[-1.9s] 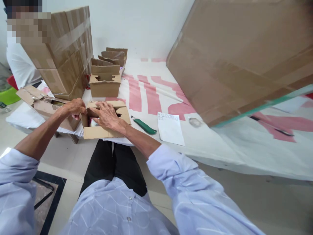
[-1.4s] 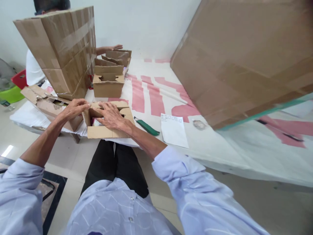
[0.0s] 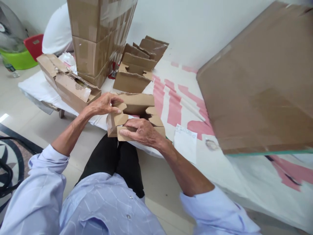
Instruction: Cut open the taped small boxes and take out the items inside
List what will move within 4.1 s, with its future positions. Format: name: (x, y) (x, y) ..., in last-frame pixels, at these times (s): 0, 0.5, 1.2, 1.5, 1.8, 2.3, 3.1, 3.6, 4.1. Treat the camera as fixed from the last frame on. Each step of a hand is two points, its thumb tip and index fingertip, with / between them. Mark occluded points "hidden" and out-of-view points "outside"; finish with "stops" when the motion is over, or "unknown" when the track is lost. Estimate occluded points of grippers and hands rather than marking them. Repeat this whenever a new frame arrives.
small cardboard box: (135, 120) (137, 121) (141, 120) (144, 120) (145, 119) (130, 114) (128, 114) (137, 117) (140, 122)
pink and blue wet wipes pack: (131, 119) (131, 119) (141, 122) (149, 121) (152, 120) (142, 115) (143, 115) hidden hidden
right hand: (121, 130)/(131, 135) (126, 131)/(131, 135) (136, 132)/(133, 130) (123, 136)/(120, 133) (132, 139)/(132, 121) (162, 119)/(157, 114) (164, 134)/(156, 125) (165, 131)/(167, 116) (157, 125)/(154, 117)

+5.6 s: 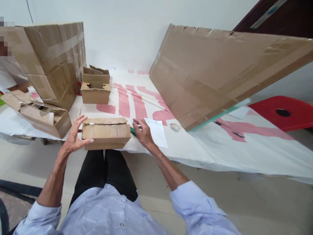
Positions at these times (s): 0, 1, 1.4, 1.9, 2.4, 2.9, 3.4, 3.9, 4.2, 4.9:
small cardboard box: (106, 133) (104, 132) (104, 133) (105, 133) (105, 133) (103, 133) (101, 129) (99, 128) (107, 133) (109, 134)
left hand: (94, 140)/(89, 119) (93, 140)/(92, 126) (93, 141)/(87, 128) (92, 141)/(86, 123) (93, 140)/(84, 113) (96, 138)/(86, 114) (95, 139)/(84, 110) (94, 136)/(84, 110) (97, 143)/(88, 115) (99, 147)/(90, 117)
right hand: (133, 123)/(130, 121) (117, 138)/(116, 121) (118, 139)/(117, 118) (120, 129)/(120, 120) (121, 114)/(126, 124) (107, 123)/(105, 126) (98, 126)/(104, 126) unknown

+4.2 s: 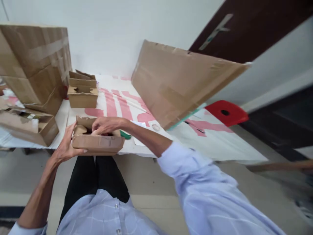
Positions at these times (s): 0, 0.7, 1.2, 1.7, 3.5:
pink and blue wet wipes pack: hidden (93, 142) (93, 135) (101, 109) (80, 89)
left hand: (87, 150)/(77, 121) (89, 153)/(80, 123) (89, 151)/(78, 122) (77, 141)/(75, 117) (77, 92)/(68, 84)
right hand: (92, 139)/(97, 139) (98, 145)/(92, 139) (98, 142)/(91, 130) (107, 115)/(101, 95) (105, 104)/(101, 93)

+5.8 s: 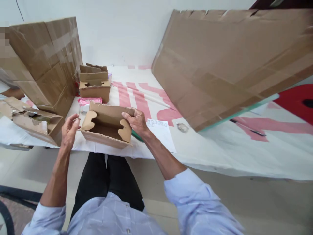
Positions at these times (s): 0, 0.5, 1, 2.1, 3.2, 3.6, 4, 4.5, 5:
small cardboard box: (107, 127) (91, 112) (92, 106) (94, 92) stops
left hand: (78, 120)/(78, 116) (92, 123)/(89, 124) (95, 112)/(92, 118) (121, 114)/(118, 111) unknown
right hand: (120, 112)/(123, 113) (100, 92)/(103, 92) (118, 109)/(119, 105) (119, 119)/(118, 115) (133, 117)/(129, 115) (124, 120)/(122, 118) (128, 119)/(127, 118) (132, 130)/(130, 128) (121, 137)/(119, 136)

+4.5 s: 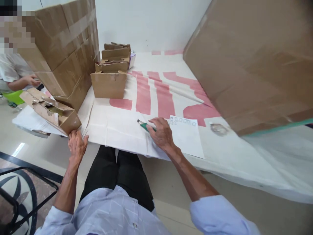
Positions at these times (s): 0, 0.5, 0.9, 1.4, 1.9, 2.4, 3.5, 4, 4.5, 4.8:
green utility knife: (148, 128) (148, 128) (148, 128) (148, 128) (150, 131) (149, 122) (141, 127) (139, 131) stops
small cardboard box with torn seam: (58, 116) (58, 116) (58, 116) (58, 116) (61, 119) (107, 125) (114, 130) stops
left hand: (85, 136)/(82, 132) (83, 136)/(84, 134) (83, 136)/(86, 137) (70, 131)/(64, 130) (53, 128)/(52, 124) (84, 124)/(85, 124) (89, 131)/(91, 128) (90, 133)/(92, 129) (90, 132)/(93, 128) (88, 132)/(93, 127)
right hand: (148, 125)/(146, 123) (135, 131)/(133, 130) (115, 140)/(113, 139) (123, 140)/(121, 139) (149, 135)/(152, 130) (147, 128)/(148, 125) (143, 129)/(146, 136) (140, 133)/(146, 139) (140, 132)/(143, 136) (140, 130)/(141, 132)

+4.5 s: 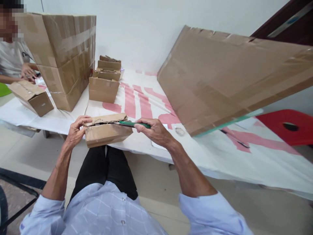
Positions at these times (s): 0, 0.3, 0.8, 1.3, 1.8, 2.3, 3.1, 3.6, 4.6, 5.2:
green utility knife: (133, 124) (133, 124) (131, 121) (130, 123) (130, 123) (129, 124) (129, 125) (129, 126) (140, 114) (140, 116)
right hand: (134, 126)/(135, 130) (134, 125)/(134, 128) (131, 123)/(131, 125) (131, 124)/(130, 126) (131, 125)/(130, 127) (131, 126)/(130, 128) (130, 127)/(128, 128) (129, 127)/(128, 128) (138, 118)/(140, 120) (141, 119)/(140, 119)

